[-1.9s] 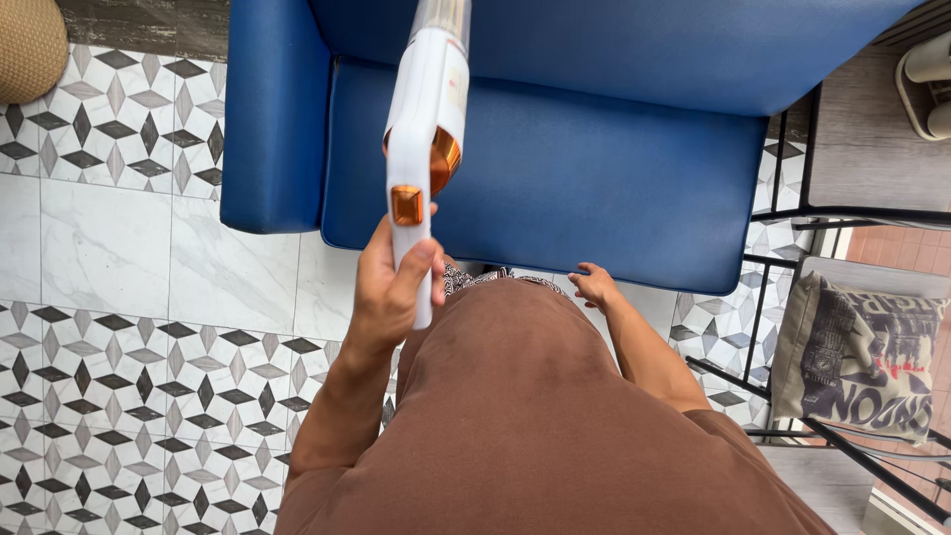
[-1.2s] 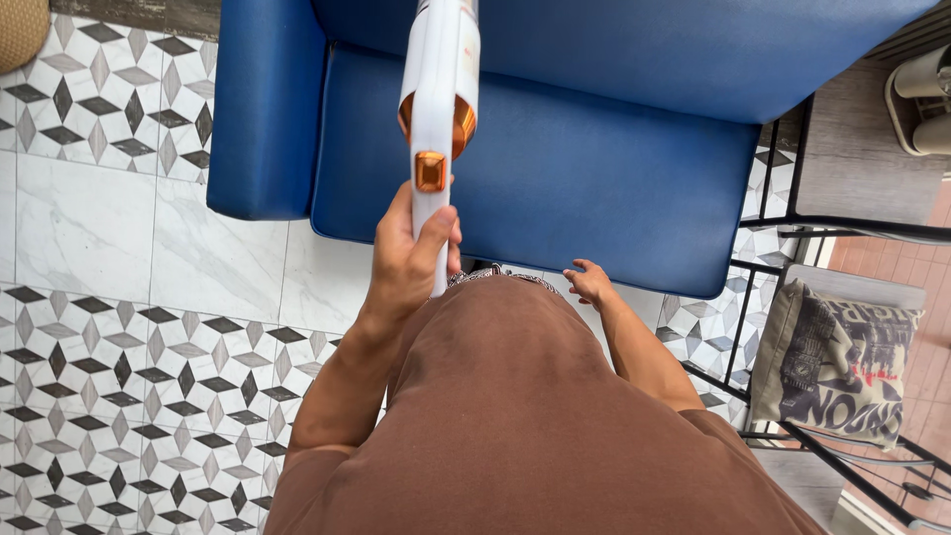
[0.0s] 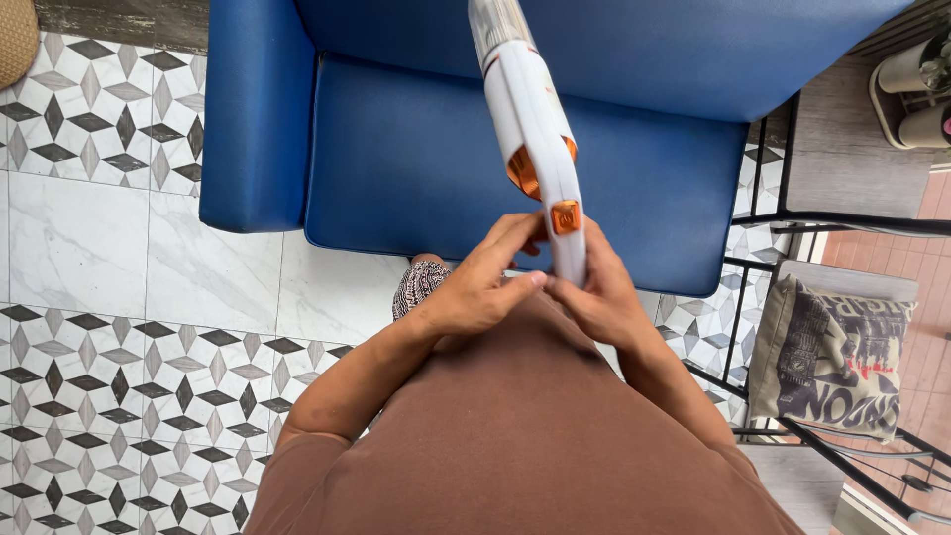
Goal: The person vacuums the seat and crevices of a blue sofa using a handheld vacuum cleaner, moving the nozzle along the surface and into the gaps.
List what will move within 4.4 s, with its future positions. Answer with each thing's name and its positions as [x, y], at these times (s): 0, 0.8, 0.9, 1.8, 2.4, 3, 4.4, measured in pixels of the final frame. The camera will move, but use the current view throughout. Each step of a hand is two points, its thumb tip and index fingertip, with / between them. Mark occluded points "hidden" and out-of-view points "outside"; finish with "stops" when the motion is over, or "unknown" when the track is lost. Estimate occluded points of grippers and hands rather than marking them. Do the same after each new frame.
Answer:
white and copper handheld vacuum cleaner: [529, 113] [537, 156] [532, 158] [509, 123] [512, 83] [510, 98] [505, 101]
left hand: [537, 279]/[549, 216] [515, 249]/[509, 201] [521, 257]/[503, 185] outside [523, 228]/[528, 173] [517, 228]/[497, 125] [518, 204]/[487, 100]
right hand: [537, 278]/[550, 211] [582, 294]/[567, 267] [565, 291]/[558, 261] [528, 249]/[520, 223] [553, 207]/[540, 198] [564, 235]/[541, 217] [541, 229]/[529, 214]

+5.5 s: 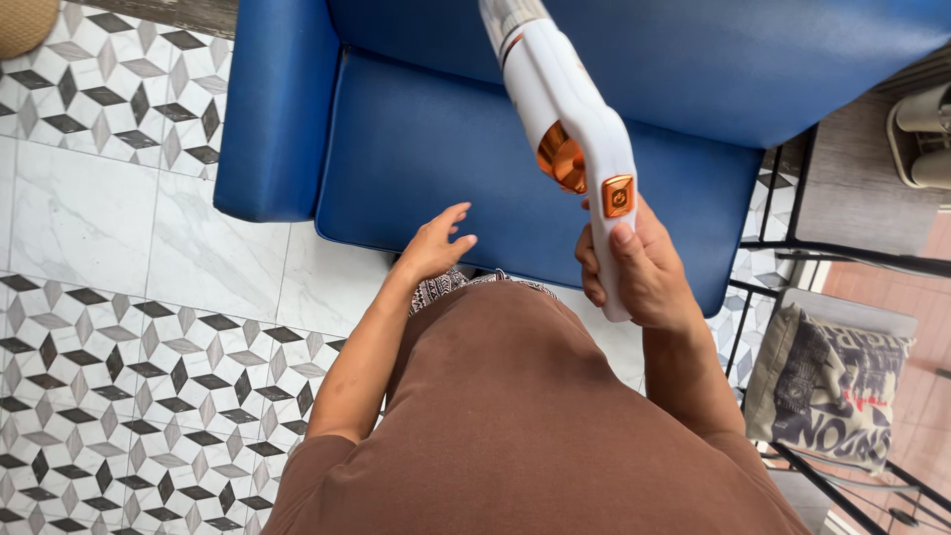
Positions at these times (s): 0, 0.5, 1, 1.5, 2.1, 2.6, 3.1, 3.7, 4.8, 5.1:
white and copper handheld vacuum cleaner: [554, 92] [424, 36] outside outside outside [192, 3] outside outside outside outside
left hand: [473, 242]/[466, 206] [390, 223]/[387, 195] [292, 189]/[295, 165] [268, 180]/[276, 157] [271, 186]/[279, 164] [268, 189]/[276, 168] [262, 197]/[267, 176] [258, 192]/[263, 172] [238, 197]/[242, 177] [236, 209]/[239, 188]
right hand: [623, 221]/[584, 205] [480, 195]/[459, 166] [285, 152]/[298, 130] [224, 145]/[243, 134] [227, 136]/[237, 125] [202, 149]/[217, 138] [191, 153]/[213, 134] [159, 127]/[183, 110] [51, 107]/[112, 96] [44, 91]/[87, 85]

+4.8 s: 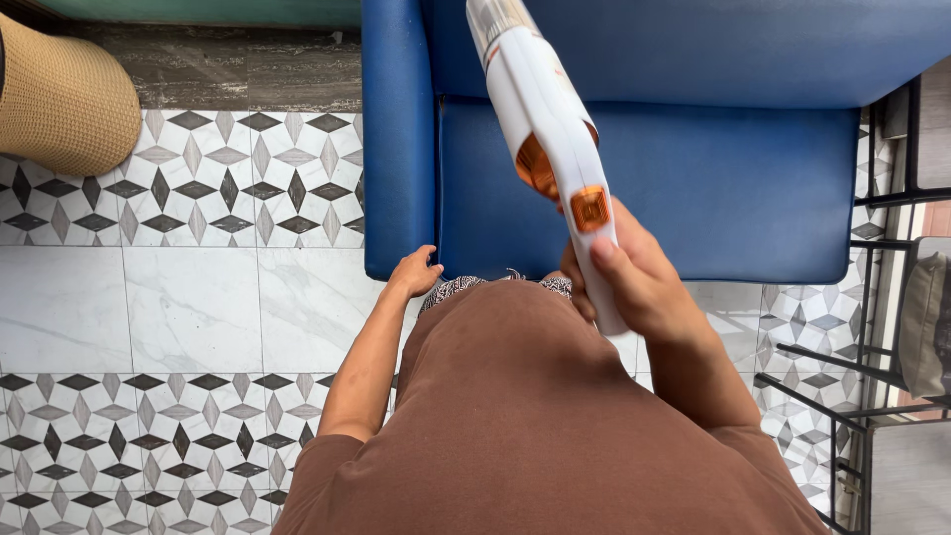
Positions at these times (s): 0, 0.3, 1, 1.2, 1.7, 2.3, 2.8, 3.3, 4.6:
white and copper handheld vacuum cleaner: [538, 101] [522, 98] [507, 226] [495, 246] [429, 275] [388, 207] [384, 217] [393, 212] [251, 143]
left hand: [438, 266]/[430, 246] [437, 277]/[427, 257] [441, 310]/[433, 287] [441, 346]/[433, 323] [386, 373]/[380, 354] [238, 272]/[235, 254] [282, 282]/[285, 262] [268, 254]/[269, 236] [260, 265]/[261, 247]
right hand: [603, 240]/[564, 212] [577, 226]/[538, 208] [525, 342]/[520, 322] [502, 353]/[506, 326] [434, 387]/[447, 351] [389, 287]/[399, 292] [374, 306]/[390, 311] [380, 313]/[396, 313] [268, 232]/[281, 240]

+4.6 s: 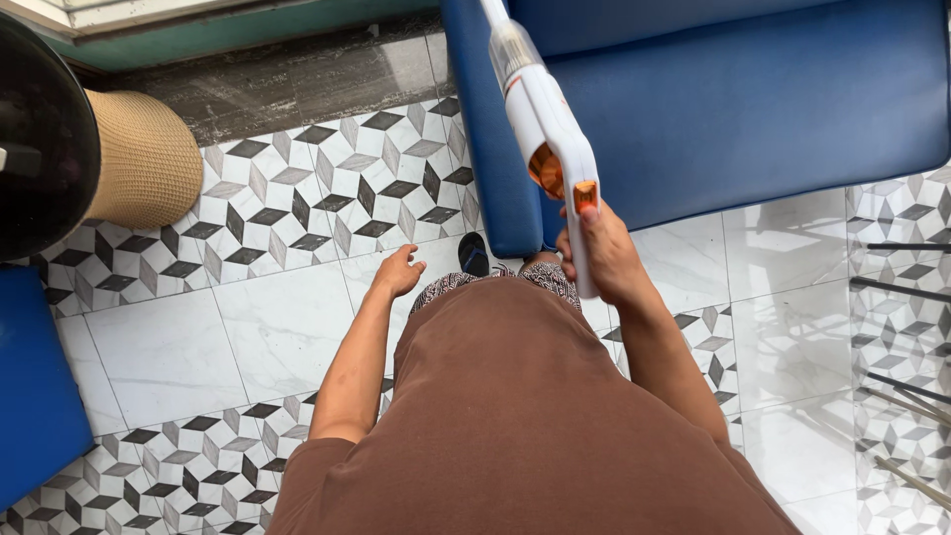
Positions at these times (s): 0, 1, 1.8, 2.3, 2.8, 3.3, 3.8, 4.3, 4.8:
white and copper handheld vacuum cleaner: [542, 119] [471, 125] [498, 186] [554, 152] [547, 129] [534, 130] [558, 126] [551, 142] [558, 166]
right hand: [592, 200]/[562, 213] [481, 214]/[485, 222] [543, 265]/[535, 268] [589, 250]/[571, 246] [593, 217]/[571, 222] [567, 212]/[549, 220] [611, 210]/[583, 216] [607, 228]/[576, 232] [615, 253]/[587, 257]

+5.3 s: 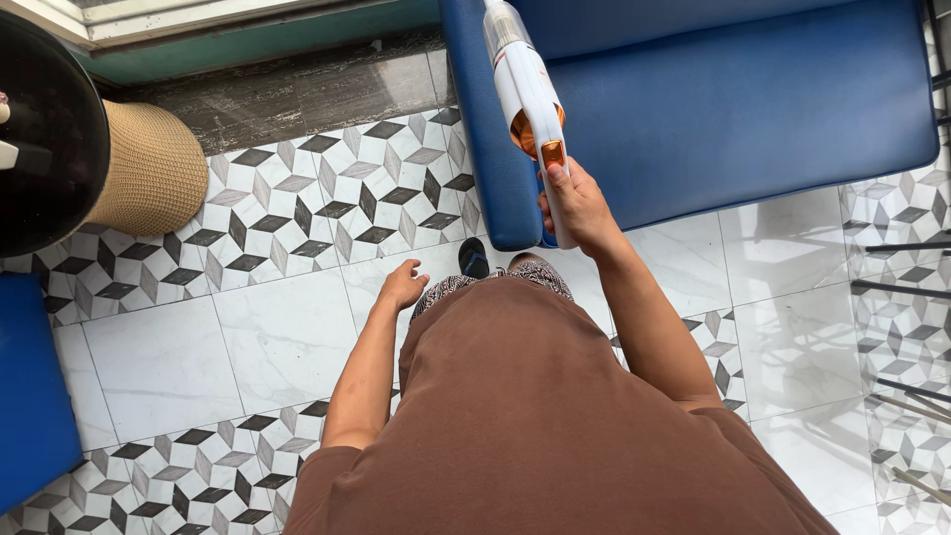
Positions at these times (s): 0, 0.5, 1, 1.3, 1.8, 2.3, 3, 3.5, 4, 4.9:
white and copper handheld vacuum cleaner: [526, 89] [565, 188] [588, 312] [577, 274] [514, 184] [461, 122] [403, 106] [388, 94] [450, 207] [472, 245]
left hand: [427, 276]/[417, 262] [448, 313]/[437, 296] [461, 376]/[450, 357] [454, 369]/[444, 350] [406, 297]/[399, 279] [364, 254]/[360, 237] [346, 258]/[342, 243] [344, 259]/[341, 243] [352, 271]/[348, 255] [375, 330]/[369, 311]
right hand: [554, 162]/[542, 181] [600, 259]/[575, 271] [634, 401]/[604, 407] [618, 356]/[593, 366] [539, 266]/[524, 284] [482, 202]/[474, 227] [403, 197]/[417, 213] [384, 183]/[410, 191] [457, 309]/[476, 310] [476, 338]/[491, 339]

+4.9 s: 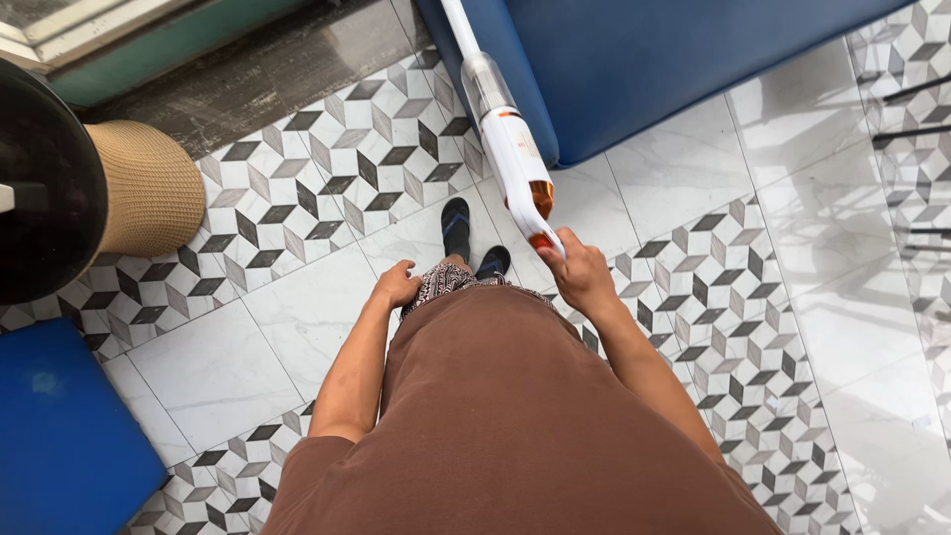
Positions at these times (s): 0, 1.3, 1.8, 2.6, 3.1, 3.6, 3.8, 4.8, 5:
white and copper handheld vacuum cleaner: [514, 153] [502, 100] [579, 68] outside outside outside outside outside outside
left hand: [421, 278]/[410, 263] [421, 232]/[412, 216] [444, 170]/[442, 147] [580, 16]/outside [498, 49]/[494, 48] outside outside outside outside
right hand: [540, 245]/[552, 246] [530, 197]/[537, 201] [618, 175]/[592, 187] [505, 80]/[519, 47] outside/[575, 8] outside outside outside outside

